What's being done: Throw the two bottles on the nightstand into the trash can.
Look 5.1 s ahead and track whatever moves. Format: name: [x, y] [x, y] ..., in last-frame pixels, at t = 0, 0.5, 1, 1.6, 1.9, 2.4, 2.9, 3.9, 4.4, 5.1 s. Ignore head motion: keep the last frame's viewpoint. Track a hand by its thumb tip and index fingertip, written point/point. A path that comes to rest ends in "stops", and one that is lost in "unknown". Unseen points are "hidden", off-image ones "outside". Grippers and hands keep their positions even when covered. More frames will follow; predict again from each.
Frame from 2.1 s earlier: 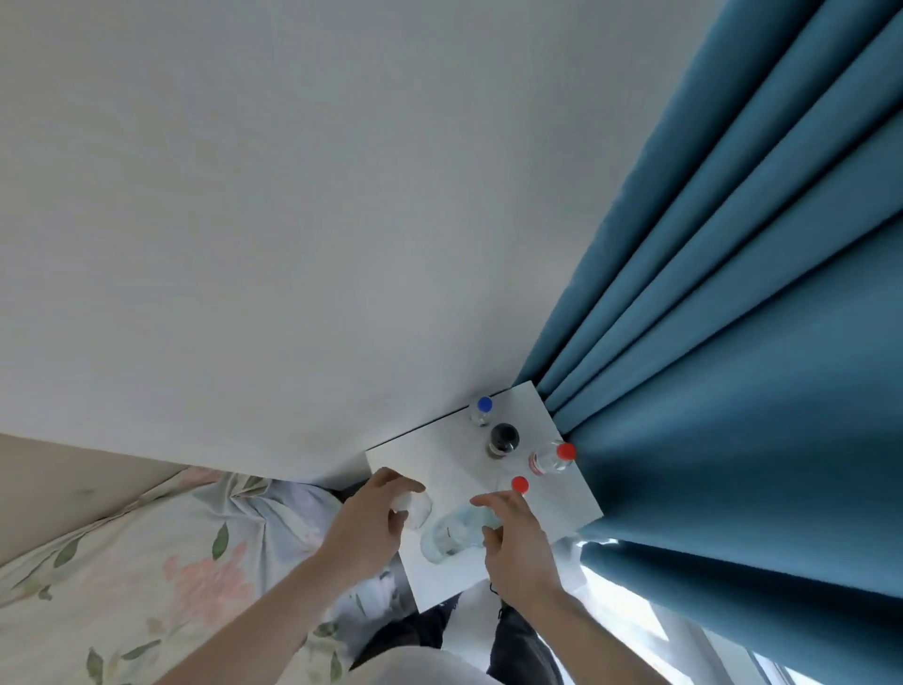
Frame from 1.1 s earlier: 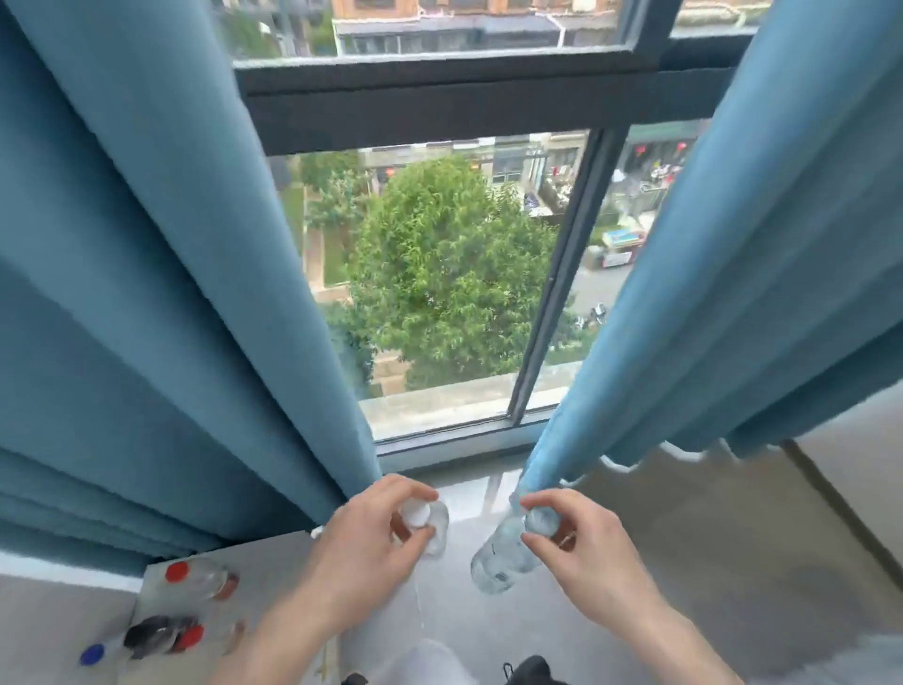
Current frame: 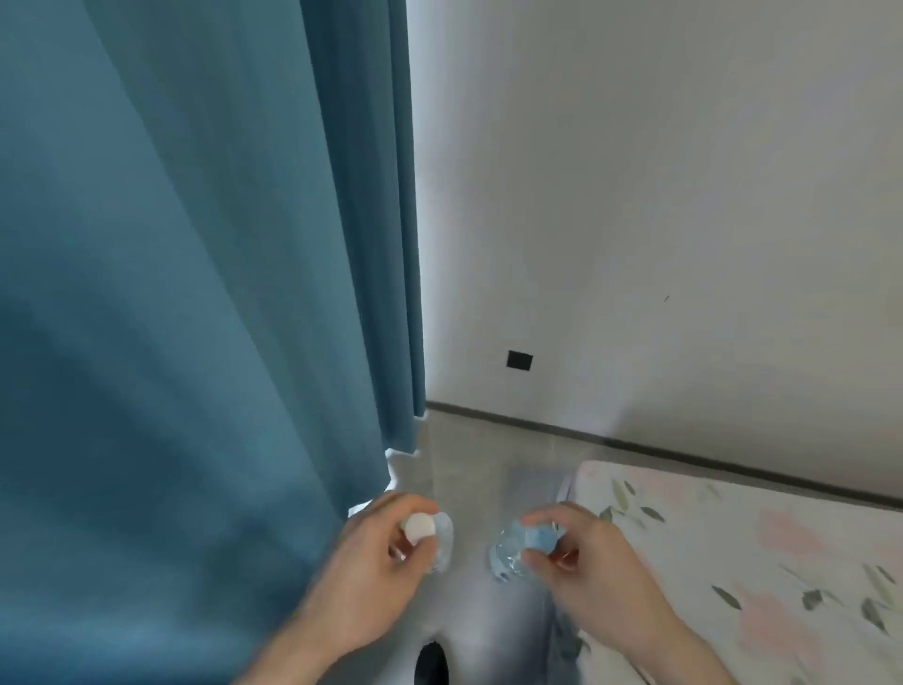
clear bottle with white cap: [430, 537] [496, 384] [560, 298] [643, 257] [703, 258] [842, 280] outside outside outside outside
pale blue plastic bottle: [518, 549] [563, 421] [603, 340] [670, 305] [727, 317] [851, 337] outside outside outside outside
left hand: [430, 539]/[439, 522] [502, 366]/[510, 356] [575, 273]/[583, 267] [657, 230]/[666, 231] [720, 230]/[732, 232] [869, 248]/[881, 252] outside outside outside outside
right hand: [528, 556]/[522, 535] [577, 388]/[575, 375] [620, 295]/[618, 288] [688, 253]/[689, 246] [749, 261]/[753, 251] [900, 284]/outside outside outside outside outside

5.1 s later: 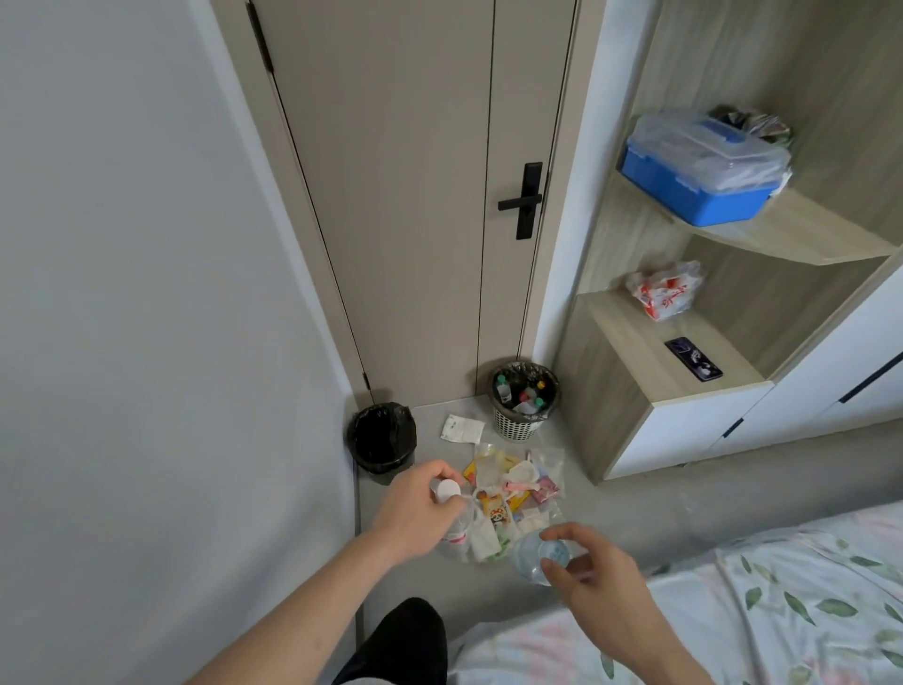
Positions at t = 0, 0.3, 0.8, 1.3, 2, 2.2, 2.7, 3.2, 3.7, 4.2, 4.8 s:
clear bottle with white cap: [456, 517] [455, 430] [450, 341] [469, 334] [499, 348] [505, 365] [503, 392] [512, 399] [512, 399] [512, 399] hidden
pale blue plastic bottle: [540, 558] [519, 476] [506, 363] [526, 360] [535, 352] [536, 368] [528, 391] [520, 386] [520, 386] hidden hidden
left hand: [459, 498]/[465, 489] [456, 407]/[461, 399] [446, 309]/[449, 303] [468, 302]/[472, 297] [505, 319]/[508, 317] [507, 341]/[511, 340] [497, 374]/[504, 373] [494, 365]/[504, 364] [517, 339]/[532, 340] [555, 406]/[585, 414] [625, 614]/[707, 649]
right hand: [546, 565]/[543, 548] [522, 456]/[521, 442] [503, 322]/[502, 313] [523, 320]/[523, 313] [537, 330]/[534, 319] [539, 348]/[537, 339] [529, 372]/[529, 368] [527, 373]/[532, 369] [534, 357]/[554, 355] [546, 458]/[586, 470] outside

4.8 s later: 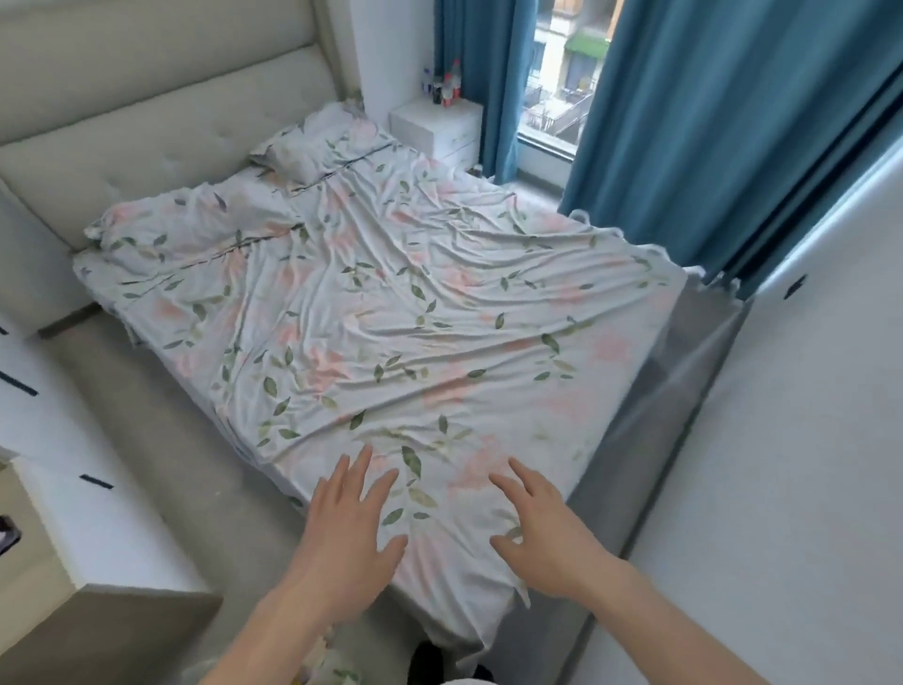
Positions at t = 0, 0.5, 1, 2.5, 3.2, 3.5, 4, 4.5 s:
left hand: [405, 522]/[393, 457] [500, 418]/[489, 359] [602, 309]/[576, 277] [739, 124]/[697, 114] [755, 97]/[721, 94] [765, 83]/[743, 71] [751, 49]/[730, 36] [675, 16]/[642, 20]
right hand: [493, 530]/[492, 467] [597, 449]/[609, 392] [653, 310]/[651, 278] [743, 157]/[731, 139] [774, 121]/[765, 107] [793, 88]/[779, 75] [777, 49]/[762, 35] [691, 23]/[677, 11]

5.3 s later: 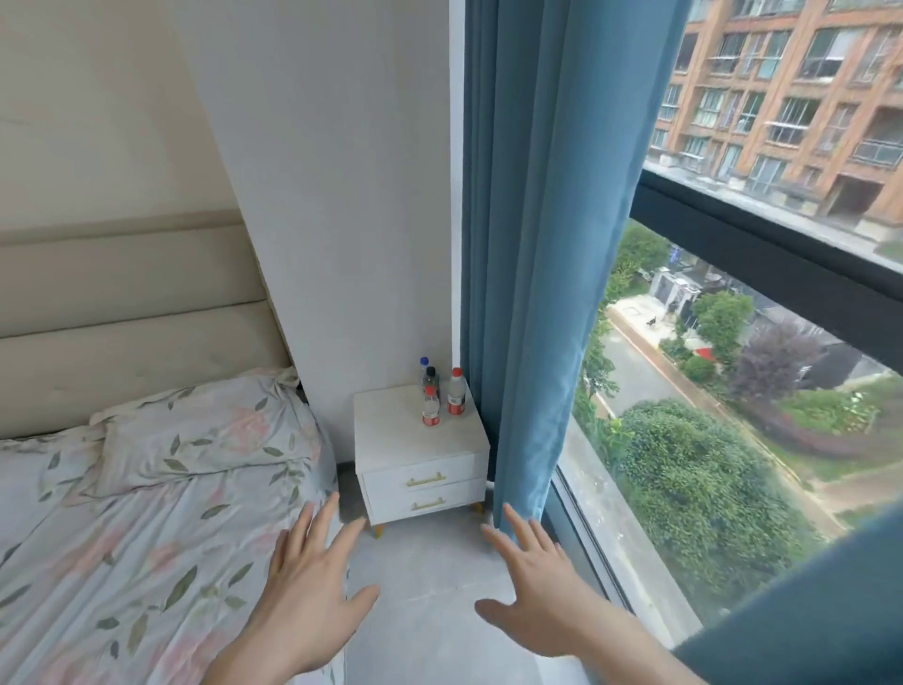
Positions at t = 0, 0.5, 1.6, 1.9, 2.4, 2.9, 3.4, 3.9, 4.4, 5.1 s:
red-capped water bottle: [430, 407] [430, 407] [430, 407] [430, 407] [425, 396] [412, 358] [445, 376] [502, 529] outside hidden
red-capped water bottle: [456, 393] [456, 393] [456, 393] [456, 393] [451, 385] [451, 383] [460, 431] [454, 609] outside outside
left hand: [377, 569]/[363, 502] [371, 438]/[359, 405] [427, 381]/[430, 373] [429, 387]/[433, 383] [420, 370]/[427, 368] [408, 332]/[414, 329] [442, 350]/[442, 349] [484, 501]/[500, 503] outside unknown
right hand: [478, 593]/[484, 515] [440, 429]/[442, 392] [457, 357]/[447, 351] [462, 374]/[449, 364] [453, 360]/[452, 358] [452, 355]/[447, 352] [459, 405]/[454, 399] [459, 601]/[456, 572] outside unknown

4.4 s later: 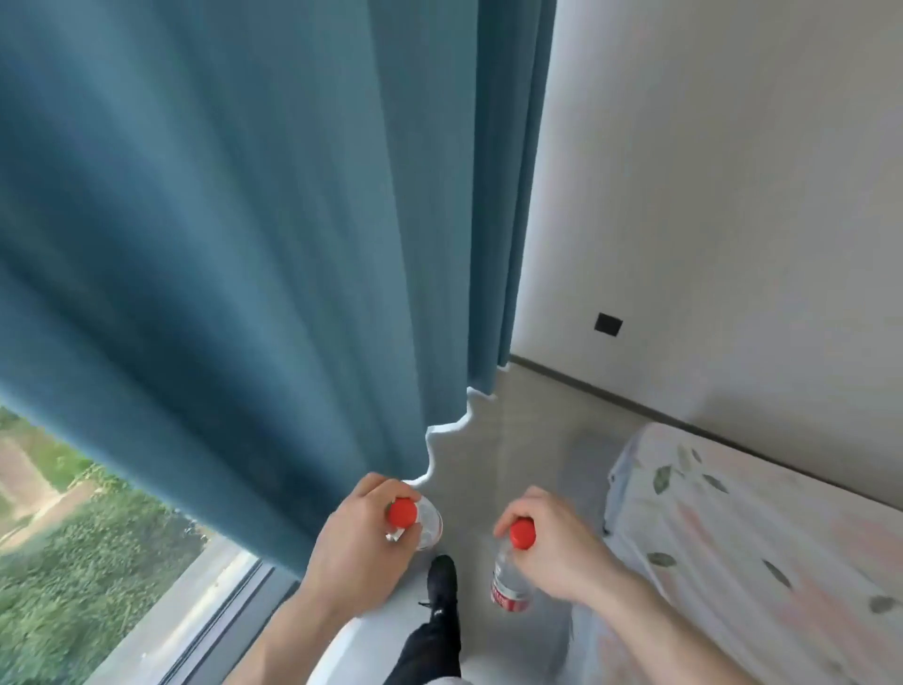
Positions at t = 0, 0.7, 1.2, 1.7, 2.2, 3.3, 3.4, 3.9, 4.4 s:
red-capped water bottle: [418, 521] [510, 329] [605, 283] [710, 243] [807, 258] outside outside outside outside
red-capped water bottle: [515, 569] [572, 383] [637, 334] [739, 285] [829, 283] outside outside outside outside
left hand: [414, 524]/[421, 507] [514, 305]/[517, 295] [620, 253]/[626, 246] [733, 208]/[740, 203] [840, 218]/[855, 218] outside outside outside outside
right hand: [520, 541]/[499, 544] [577, 340]/[564, 324] [666, 292]/[654, 281] [777, 244]/[763, 232] [881, 244]/[875, 229] outside outside outside outside

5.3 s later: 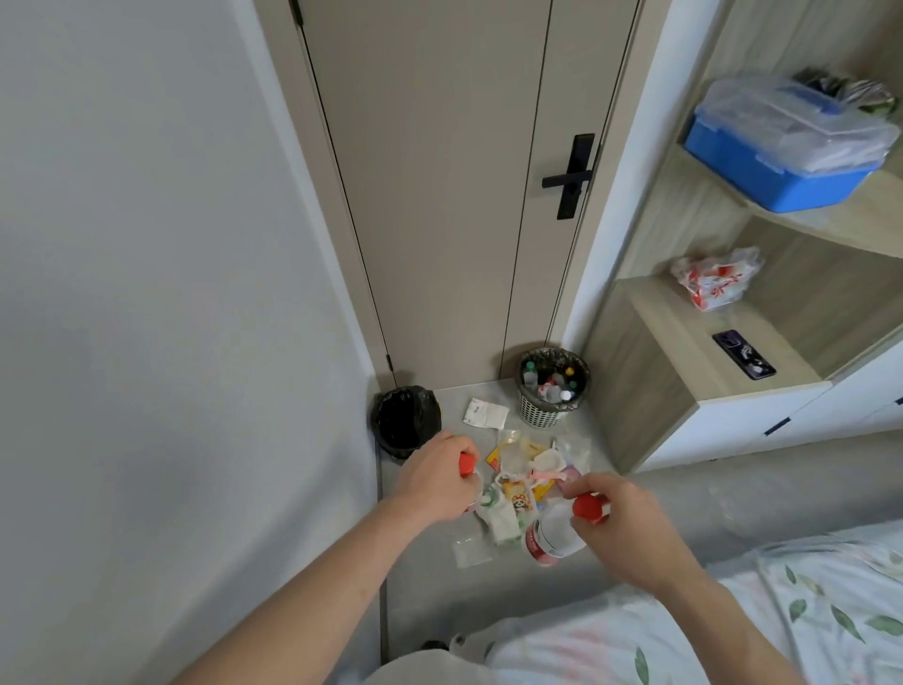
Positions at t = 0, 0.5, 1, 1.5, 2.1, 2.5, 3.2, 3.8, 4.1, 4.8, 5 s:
red-capped water bottle: [470, 479] [476, 401] [507, 327] [531, 338] [546, 350] [545, 361] [550, 359] [550, 359] hidden hidden hidden
red-capped water bottle: [560, 531] [550, 462] [546, 372] [567, 386] [573, 384] [565, 391] [567, 386] [567, 386] [567, 386] hidden hidden
left hand: [473, 470]/[479, 457] [475, 379]/[482, 373] [511, 302]/[515, 303] [530, 320]/[534, 319] [547, 337]/[549, 339] [540, 356]/[550, 353] [536, 332]/[550, 332] [610, 429]/[653, 442] [639, 571]/[710, 596] outside outside
right hand: [582, 518]/[562, 499] [559, 425]/[549, 412] [556, 334]/[552, 324] [580, 348]/[577, 340] [584, 355]/[582, 349] [574, 368]/[572, 365] [570, 357]/[583, 359] [584, 497]/[638, 529] [593, 653]/outside outside outside

